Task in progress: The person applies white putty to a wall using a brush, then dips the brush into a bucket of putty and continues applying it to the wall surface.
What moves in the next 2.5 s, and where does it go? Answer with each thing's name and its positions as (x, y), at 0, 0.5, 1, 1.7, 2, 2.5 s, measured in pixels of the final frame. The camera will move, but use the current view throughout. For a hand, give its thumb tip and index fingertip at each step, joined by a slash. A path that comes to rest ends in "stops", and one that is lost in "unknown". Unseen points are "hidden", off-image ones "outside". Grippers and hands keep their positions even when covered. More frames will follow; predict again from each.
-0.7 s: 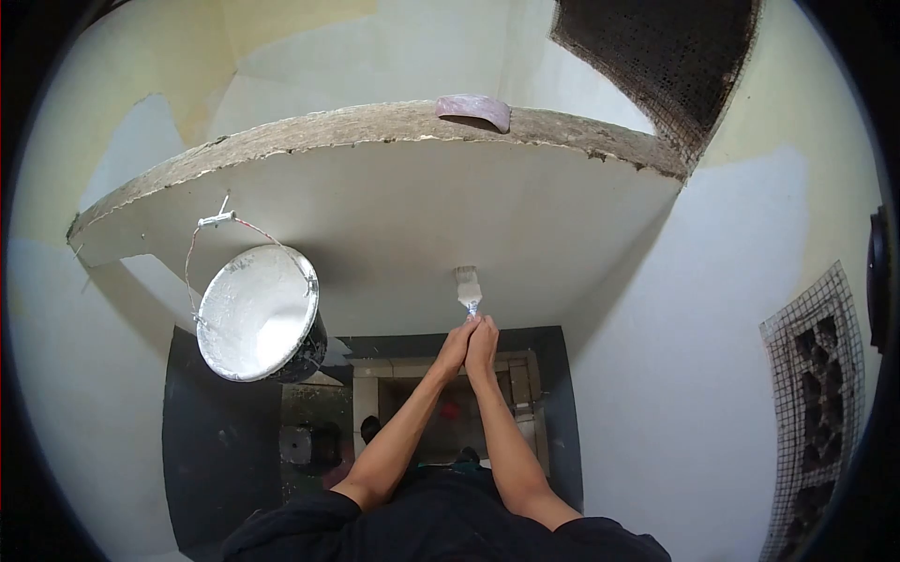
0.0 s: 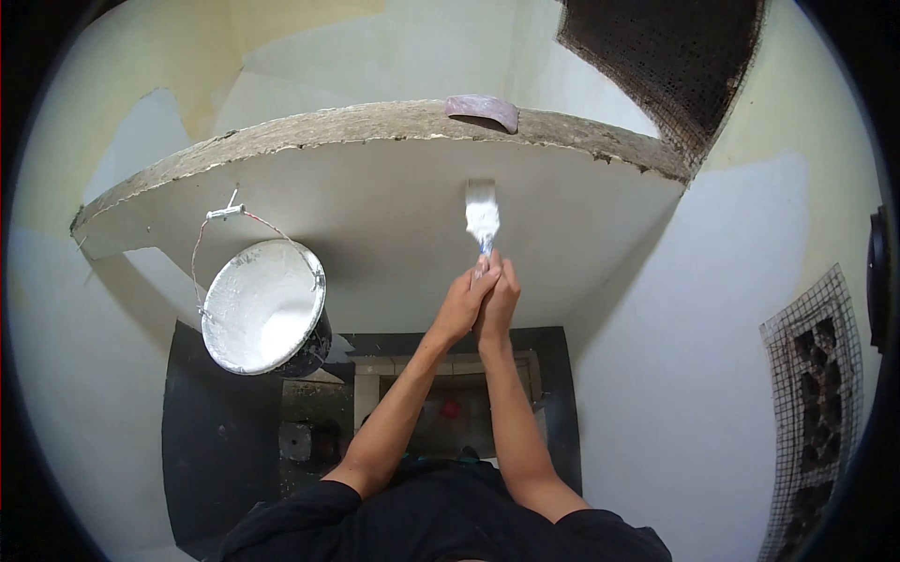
putty-covered paintbrush: (482, 225) (459, 297) (451, 248) (450, 294) (448, 263) (445, 228)
left hand: (492, 267)/(498, 281) (464, 315)/(476, 327) (461, 296)/(470, 302) (442, 309)/(455, 324) (462, 298)/(457, 289) (460, 286)/(453, 268)
right hand: (483, 260)/(484, 265) (468, 315)/(462, 324) (453, 284)/(453, 285) (452, 306)/(437, 313) (451, 278)/(437, 290) (453, 258)/(437, 276)

